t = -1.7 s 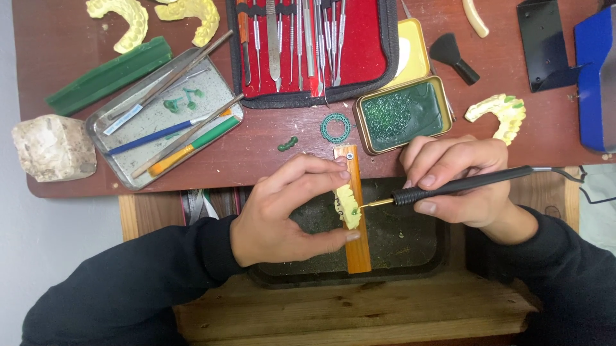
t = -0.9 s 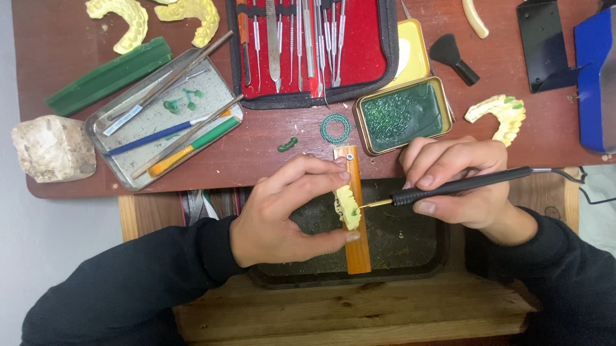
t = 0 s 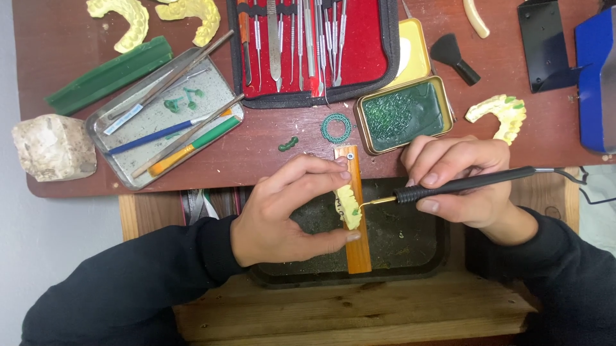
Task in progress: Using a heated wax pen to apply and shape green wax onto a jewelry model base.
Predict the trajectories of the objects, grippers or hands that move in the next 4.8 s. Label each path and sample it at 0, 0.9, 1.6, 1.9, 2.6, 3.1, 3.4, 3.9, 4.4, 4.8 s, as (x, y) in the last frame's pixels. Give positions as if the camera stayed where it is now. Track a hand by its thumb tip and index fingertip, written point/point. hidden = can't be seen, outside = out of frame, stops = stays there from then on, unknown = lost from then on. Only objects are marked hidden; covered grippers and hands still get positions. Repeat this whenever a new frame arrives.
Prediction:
yellow dental cast with green wax spot: (347, 206) (347, 204) (337, 197) (341, 196) (348, 200) stops
black electric wax pen: (459, 185) (471, 177) (494, 135) (490, 136) (485, 136) stops
left hand: (356, 232)/(347, 183) (356, 232)/(346, 177) (332, 222)/(340, 162) (341, 221)/(342, 162) (350, 227)/(349, 172) (348, 225)/(349, 169) stops
right hand: (419, 206)/(427, 184) (437, 196)/(442, 172) (443, 122)/(466, 119) (435, 126)/(455, 121) (429, 124)/(449, 122) (430, 124)/(449, 123) (429, 124)/(447, 122) (431, 123)/(448, 121) (433, 121)/(452, 121) (430, 121)/(446, 120)

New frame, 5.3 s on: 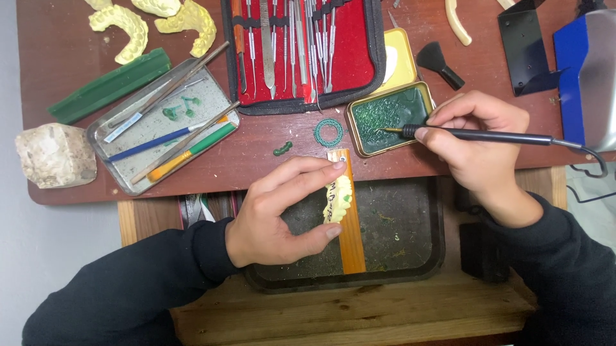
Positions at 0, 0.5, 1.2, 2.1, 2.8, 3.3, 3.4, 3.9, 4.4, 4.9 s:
black electric wax pen: (469, 136) (469, 135) (469, 136) (466, 174) (439, 181) stops
left hand: (338, 222)/(338, 170) (338, 222)/(338, 170) (338, 222)/(338, 170) (342, 232)/(339, 180) stops
right hand: (416, 124)/(433, 123) (416, 125)/(433, 123) (417, 125)/(432, 123) (430, 191)/(442, 168) (409, 204)/(421, 180) stops

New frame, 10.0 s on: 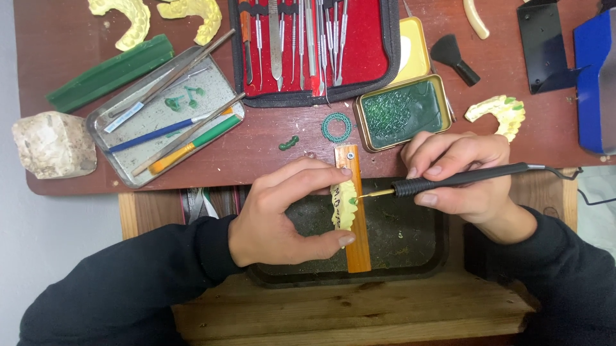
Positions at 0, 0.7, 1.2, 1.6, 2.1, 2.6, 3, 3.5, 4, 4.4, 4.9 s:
yellow dental cast with green wax spot: (345, 204) (344, 204) (343, 207) (332, 207) (324, 199) (332, 188) (334, 181) (337, 176) stops
black electric wax pen: (452, 180) (454, 180) (462, 171) (489, 145) (487, 137) (476, 136) stops
left hand: (353, 234)/(348, 178) (354, 234)/(347, 177) (351, 238)/(344, 176) (349, 241)/(332, 184) (345, 233)/(320, 185) (345, 219)/(337, 177) (346, 213)/(341, 172) (344, 208)/(341, 157) (346, 209)/(339, 148) (345, 216)/(338, 155) (344, 216)/(336, 150)
right hand: (419, 201)/(433, 178) (420, 201)/(433, 178) (432, 191)/(441, 166) (449, 149)/(467, 132) (434, 123)/(453, 119) (428, 124)/(445, 120) stops

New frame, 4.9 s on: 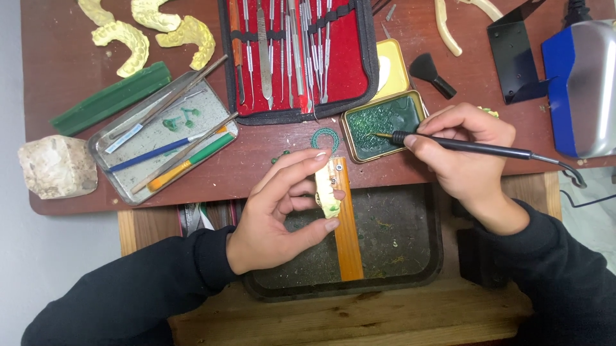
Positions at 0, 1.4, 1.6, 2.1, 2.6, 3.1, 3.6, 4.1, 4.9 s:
yellow dental cast with green wax spot: (327, 189) (335, 204) (335, 204) (335, 209) (329, 217) stops
black electric wax pen: (455, 144) (454, 144) (454, 144) (453, 143) (479, 166) (434, 191) (429, 193) stops
left hand: (333, 225)/(323, 163) (339, 236)/(336, 176) (338, 237)/(335, 176) (338, 241)/(337, 180) (340, 241)/(332, 192) (344, 245)/(329, 199) stops
right hand: (408, 132)/(422, 131) (407, 131)/(421, 131) (408, 131)/(421, 131) (408, 130)/(422, 130) (439, 162)/(463, 154) (403, 214)/(412, 190) (397, 219)/(405, 194) stops

